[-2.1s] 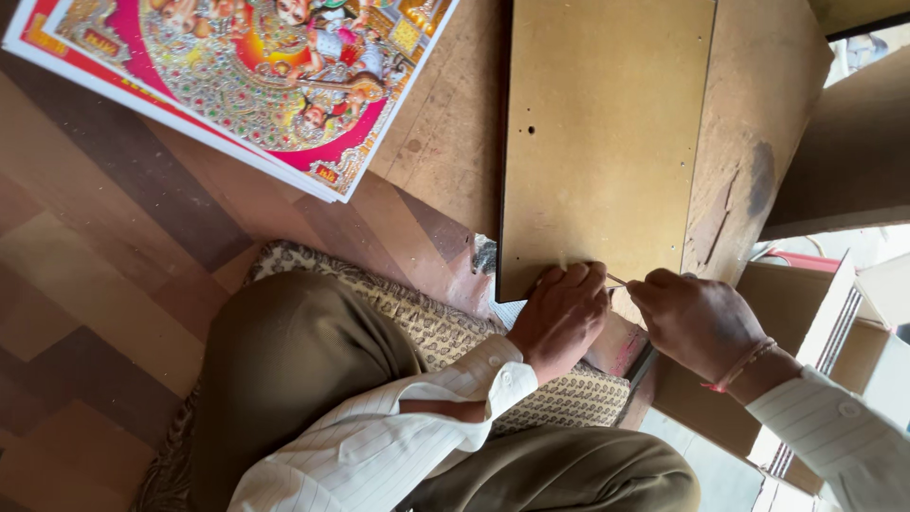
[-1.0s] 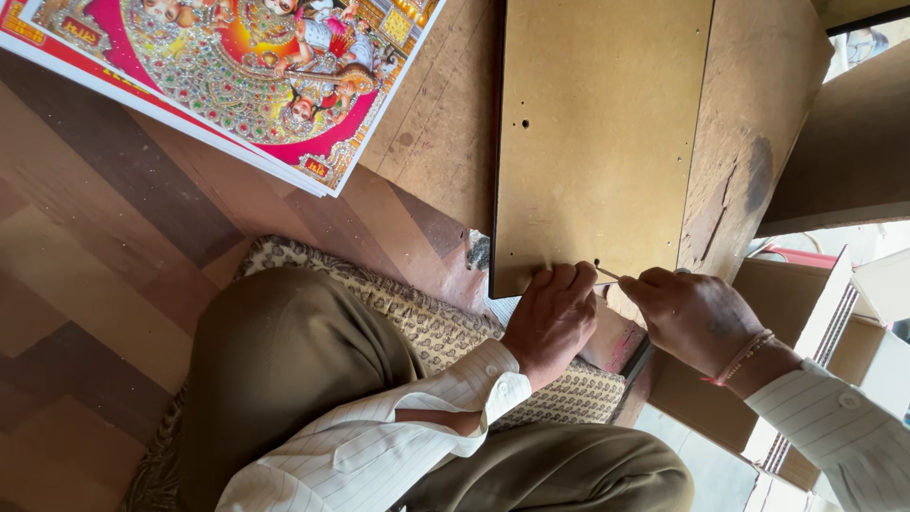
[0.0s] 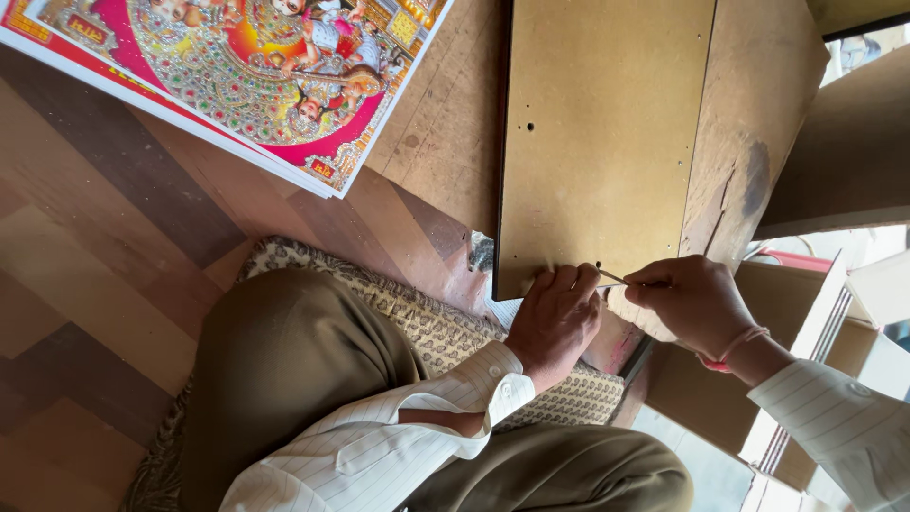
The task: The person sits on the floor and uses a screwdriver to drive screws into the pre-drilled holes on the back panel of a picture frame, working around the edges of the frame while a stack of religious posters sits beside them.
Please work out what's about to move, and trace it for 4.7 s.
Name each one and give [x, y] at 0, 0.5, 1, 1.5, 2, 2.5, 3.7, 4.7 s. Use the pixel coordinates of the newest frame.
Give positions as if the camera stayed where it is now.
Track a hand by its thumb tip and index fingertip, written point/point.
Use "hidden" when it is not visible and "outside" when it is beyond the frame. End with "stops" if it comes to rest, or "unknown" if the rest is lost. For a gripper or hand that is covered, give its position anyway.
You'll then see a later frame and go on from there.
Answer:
picture frame with brown back panel: [603, 131] [602, 129] [591, 125] [554, 125] [525, 112] [522, 93] [489, 65] [483, 58]
black-handled screwdriver: [626, 282] [625, 280] [643, 277] [564, 265] [614, 223] [576, 252] [592, 217] [543, 202]
left hand: [588, 314]/[581, 306] [580, 317]/[577, 305] [576, 241]/[576, 234] [470, 147]/[460, 132] [486, 220]/[484, 234] [470, 194]/[466, 210] [391, 198]/[388, 191] [419, 229]/[420, 223]
right hand: [633, 292]/[632, 283] [643, 282]/[628, 285] [647, 286]/[633, 285] [539, 253]/[547, 253] [586, 224]/[607, 204] [552, 247]/[549, 248] [579, 209]/[571, 207] [514, 199]/[519, 200]

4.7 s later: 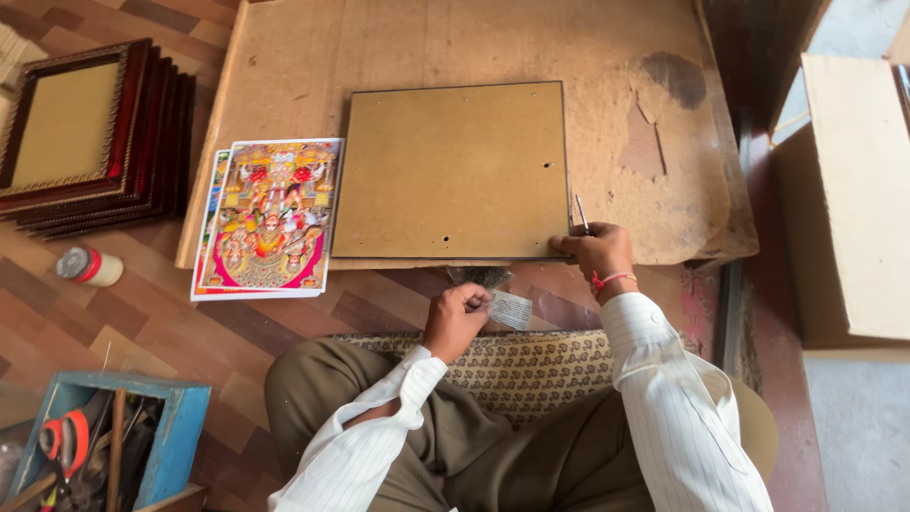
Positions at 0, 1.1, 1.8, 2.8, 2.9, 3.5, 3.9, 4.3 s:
black-handled screwdriver: [584, 223] [562, 227] stops
left hand: [488, 304]/[487, 299] [514, 254]/[514, 244] [509, 250]/[511, 243] stops
right hand: [554, 237]/[566, 235] [534, 247]/[548, 248] stops

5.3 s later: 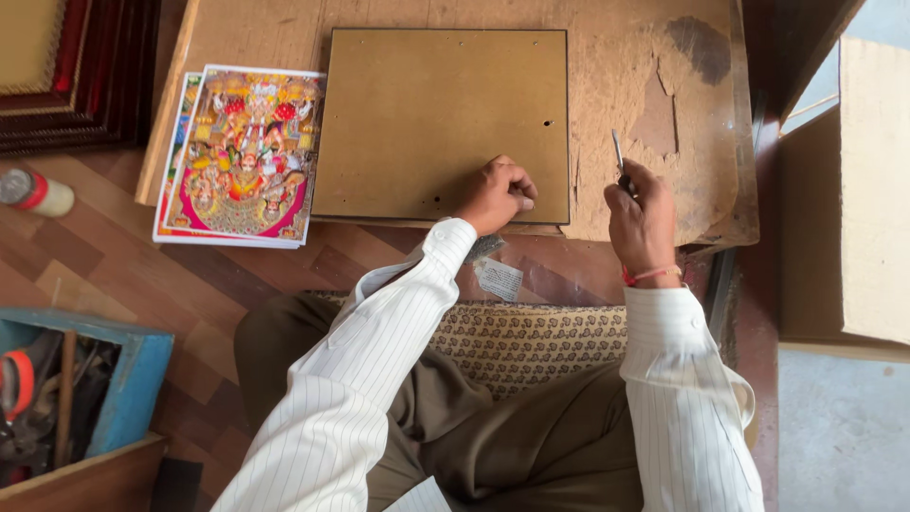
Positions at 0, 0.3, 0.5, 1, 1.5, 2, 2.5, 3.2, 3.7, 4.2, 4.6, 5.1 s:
picture frame with brown back panel: [444, 124] [452, 125] [454, 124] [460, 125] [468, 127] [469, 126] [470, 126] [485, 135] [501, 143] [500, 143] [488, 136] [451, 162]
black-handled screwdriver: [621, 168] [626, 180] [614, 182] [588, 188] [584, 190] [583, 190] [580, 193] [619, 201] [633, 205] [674, 227] [671, 235] [645, 200]
left hand: [527, 205]/[527, 197] [536, 203]/[535, 202] [538, 195]/[539, 200] [550, 204]/[549, 202] [556, 200]/[559, 205] [555, 199]/[559, 201] [555, 201]/[561, 203] [578, 203]/[591, 209] [591, 229]/[599, 229] [599, 236]/[607, 238] [568, 234]/[591, 234] [563, 228]/[579, 207]
right hand: [612, 183]/[625, 159] [612, 183]/[620, 169] [610, 176]/[634, 145] [592, 183]/[600, 142] [597, 189]/[593, 146] [594, 191]/[589, 152] [592, 194]/[579, 159] [612, 198]/[625, 196] [633, 205]/[642, 206] [679, 207]/[687, 203] [663, 249]/[662, 247] [614, 214]/[624, 203]

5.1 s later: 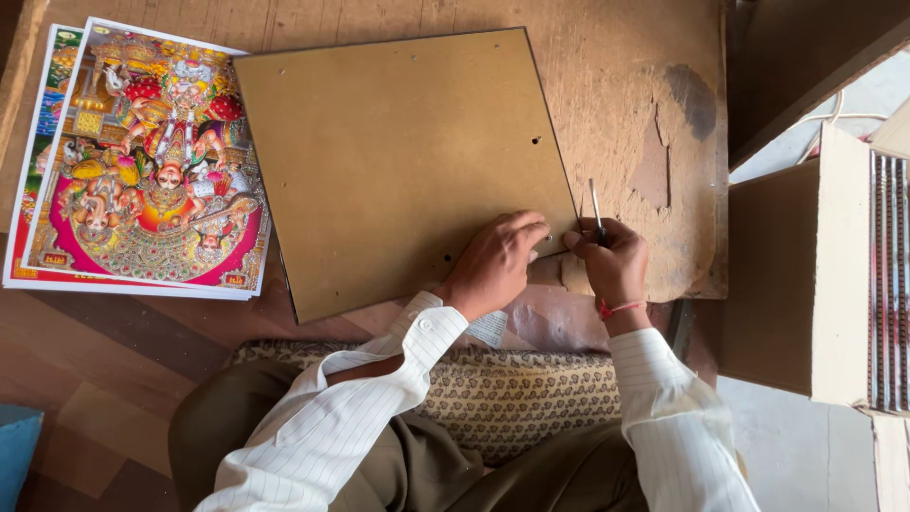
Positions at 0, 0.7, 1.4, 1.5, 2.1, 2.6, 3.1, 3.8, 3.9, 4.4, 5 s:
picture frame with brown back panel: [407, 164] [414, 168] [425, 166] [428, 166] [437, 165] [439, 164] [438, 165] [446, 163] [446, 164] [452, 164] [455, 166]
black-handled screwdriver: [599, 223] [603, 225] [623, 247] [614, 244] [615, 241] [614, 239] [615, 239] [627, 243] [625, 239] [656, 243] [660, 243]
left hand: [527, 250]/[544, 230] [526, 248]/[541, 244] [541, 251]/[564, 237] [541, 251]/[564, 239] [545, 250]/[575, 242] [548, 246]/[574, 241] [551, 251]/[574, 247] [562, 247]/[578, 246] [563, 247]/[580, 244] [579, 252]/[583, 251] [592, 238]/[601, 242]
right hand: [569, 235]/[578, 224] [577, 230]/[584, 222] [620, 254]/[623, 241] [620, 254]/[624, 245] [618, 247]/[632, 251] [618, 237]/[630, 242] [615, 239]/[627, 241] [625, 250]/[625, 243] [640, 258]/[630, 247] [657, 233]/[650, 246] [643, 228]/[645, 249]

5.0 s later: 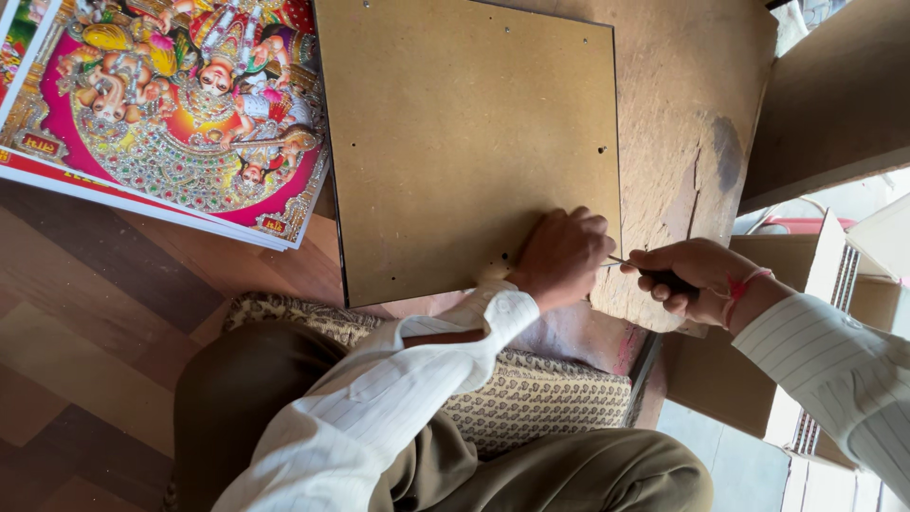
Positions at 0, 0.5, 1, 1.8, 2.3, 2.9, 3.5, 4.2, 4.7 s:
black-handled screwdriver: [643, 272] [626, 265] [634, 264] [621, 264] [625, 264] [635, 267] [622, 266] [615, 261] [628, 264]
right hand: [631, 254]/[627, 273] [639, 282]/[632, 274] [635, 263]/[637, 260] [625, 275]/[629, 263] [627, 268]/[629, 273] [630, 261]/[631, 267] [628, 276]/[623, 269] [638, 280]/[623, 273] [631, 261]/[629, 263]

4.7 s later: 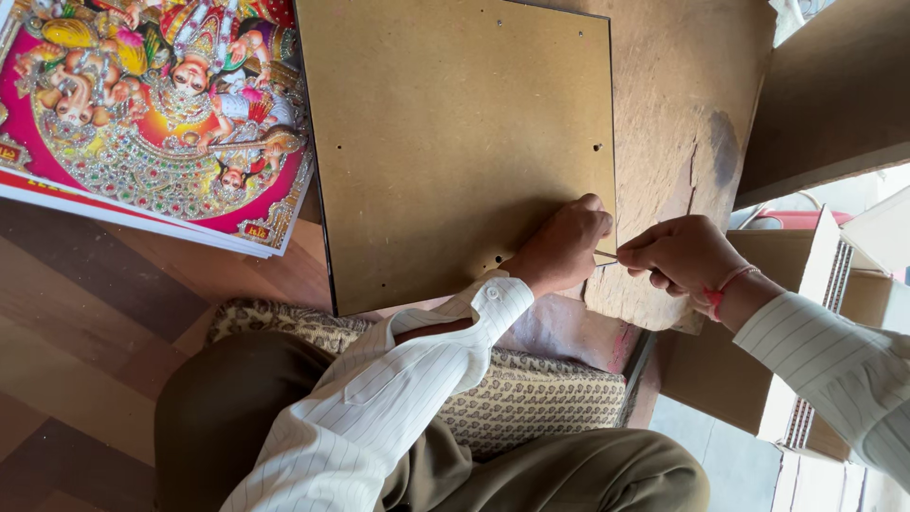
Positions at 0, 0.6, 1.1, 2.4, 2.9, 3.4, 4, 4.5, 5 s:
black-handled screwdriver: [623, 259] [670, 232] [641, 270] [541, 232] [542, 231] [549, 241] [560, 248] [553, 243] [550, 240]
left hand: [585, 244]/[598, 243] [558, 199]/[571, 191] [420, 262]/[423, 256] [398, 229]/[400, 228] [406, 243]/[410, 233] [402, 177]/[405, 178] [406, 223]/[424, 209] [409, 225]/[425, 209] [396, 184]/[405, 178]
right hand: [625, 256]/[623, 258] [665, 252]/[665, 236] [629, 268]/[638, 267] [530, 239]/[532, 229] [532, 236]/[534, 227] [538, 246]/[539, 238] [547, 250]/[550, 247] [541, 248]/[543, 244] [538, 246]/[541, 240]

